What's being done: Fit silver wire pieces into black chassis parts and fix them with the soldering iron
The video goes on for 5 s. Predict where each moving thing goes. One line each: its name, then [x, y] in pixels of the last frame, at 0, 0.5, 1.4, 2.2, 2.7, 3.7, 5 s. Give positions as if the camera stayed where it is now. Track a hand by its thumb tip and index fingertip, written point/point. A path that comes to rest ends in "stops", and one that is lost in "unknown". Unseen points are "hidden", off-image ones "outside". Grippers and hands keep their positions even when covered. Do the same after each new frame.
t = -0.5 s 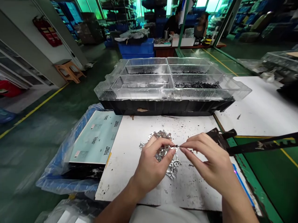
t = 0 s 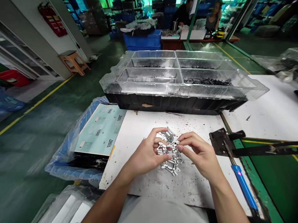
silver metal chassis plate: [162, 147] [167, 147] [169, 149] [167, 143] [162, 143] [156, 144] [158, 164]
thin black plastic strip: [176, 143] [181, 144] [177, 147] [173, 143] [171, 143] [165, 144] [163, 163]
left hand: [174, 158]/[169, 132] [175, 146]/[174, 143] [179, 150]/[179, 145] [167, 132]/[171, 134] [165, 140]/[167, 138] [160, 143]/[162, 139] [163, 166]/[166, 161]
right hand: [178, 146]/[178, 148] [183, 149]/[183, 152] [176, 151]/[180, 155] [178, 151]/[181, 153] [180, 151]/[179, 153] [173, 153]/[175, 158] [175, 170]/[175, 168]

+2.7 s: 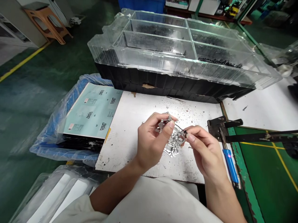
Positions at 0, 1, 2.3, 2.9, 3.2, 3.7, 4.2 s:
silver metal chassis plate: [170, 126] [165, 127] [171, 148] [204, 156] [213, 155] [208, 150] [190, 149]
thin black plastic strip: [179, 127] [172, 127] [172, 148] [203, 158] [211, 157] [207, 152] [189, 149]
left hand: [175, 123]/[176, 121] [169, 126]/[171, 122] [175, 151]/[180, 146] [219, 163]/[232, 160] [227, 161]/[246, 156] [219, 158]/[224, 151] [191, 150]/[192, 145]
right hand: [187, 136]/[185, 137] [180, 138]/[182, 143] [183, 155]/[186, 153] [206, 162]/[211, 160] [211, 161]/[220, 158] [208, 160]/[217, 157] [195, 157]/[201, 157]

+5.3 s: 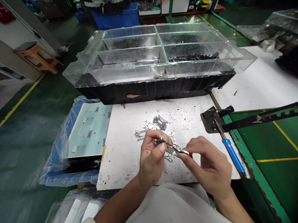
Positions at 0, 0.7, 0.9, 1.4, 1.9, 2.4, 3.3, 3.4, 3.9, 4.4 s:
silver metal chassis plate: [171, 147] [170, 121] stops
silver metal chassis plate: hidden hidden hidden [144, 133] [133, 138] [134, 133] [153, 141] [153, 141] [153, 145] [161, 143]
thin black plastic strip: hidden hidden hidden hidden hidden [148, 123] [173, 138] [173, 144] [172, 140] [169, 143]
left hand: [167, 144]/[164, 142] [128, 125]/[131, 121] [121, 130]/[126, 127] [145, 137]/[146, 127] [134, 145]/[134, 135] [141, 136]/[144, 134] [150, 135]/[161, 134] [151, 136]/[158, 138] [161, 141]/[162, 137] [163, 139]/[164, 134]
right hand: [181, 155]/[184, 156] [132, 178]/[132, 146] unknown

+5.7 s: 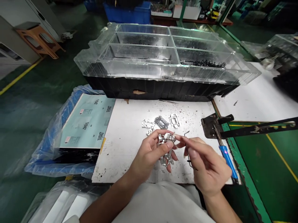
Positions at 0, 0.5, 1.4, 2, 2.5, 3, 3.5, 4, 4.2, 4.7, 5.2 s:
silver metal chassis plate: [167, 141] [158, 137] [165, 144] [162, 142] [163, 144] [163, 146] [158, 140] [156, 146] [158, 147] [169, 149] [177, 151]
thin black plastic strip: [189, 152] [179, 139] [173, 146] [170, 142] [170, 142] [170, 143] [165, 147] [162, 148] [163, 150] [171, 150] [179, 152]
left hand: [175, 142]/[175, 135] [166, 138]/[164, 130] [171, 144]/[172, 139] [169, 142]/[167, 135] [173, 146]/[170, 139] [174, 144]/[171, 140] [164, 138]/[161, 133] [160, 145]/[157, 142] [164, 149]/[160, 145] [175, 153]/[174, 145] [182, 153]/[186, 148]
right hand: [188, 151]/[185, 140] [178, 145]/[179, 139] [176, 151]/[172, 150] [175, 147]/[174, 153] [174, 148]/[172, 153] [174, 150]/[173, 154] [171, 157]/[168, 150] [165, 158]/[167, 156] [167, 159]/[169, 158] [178, 159]/[181, 159] [182, 157]/[186, 156]

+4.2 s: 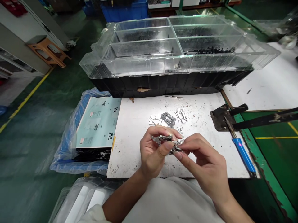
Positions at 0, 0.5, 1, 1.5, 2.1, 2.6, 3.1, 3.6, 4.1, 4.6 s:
silver metal chassis plate: [167, 141] [180, 142] [190, 143] [204, 144] [227, 140] [211, 140] [179, 144] [175, 145] [184, 140] [188, 141]
thin black plastic strip: [172, 143] [181, 144] [190, 145] [201, 146] [219, 144] [206, 142] [179, 145] [177, 148] [184, 143] [187, 143]
left hand: [173, 142]/[169, 138] [185, 146]/[184, 137] [192, 146]/[197, 140] [216, 151]/[218, 143] [225, 147]/[225, 139] [209, 145]/[212, 139] [176, 149]/[177, 144] [172, 153]/[172, 147] [177, 148]/[178, 142] [177, 146]/[182, 140]
right hand: [177, 153]/[179, 151] [188, 152]/[192, 152] [193, 150]/[197, 148] [207, 148]/[211, 148] [218, 150]/[229, 147] [211, 146]/[219, 145] [186, 147]/[192, 144] [189, 147]/[194, 143] [196, 146]/[203, 142] [198, 147]/[207, 143]

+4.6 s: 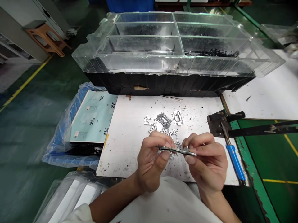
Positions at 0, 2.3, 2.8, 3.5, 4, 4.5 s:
silver metal chassis plate: [177, 151] [189, 125] stops
silver metal chassis plate: hidden hidden [135, 130] [157, 144] [170, 152] [158, 154]
thin black plastic strip: hidden [222, 23] [178, 120] [175, 148] [179, 146] [172, 139]
right hand: [188, 156]/[197, 154] outside/[232, 4] [180, 121]/[183, 121] [171, 156]/[174, 150] [179, 146]/[184, 150] [168, 144]/[172, 143]

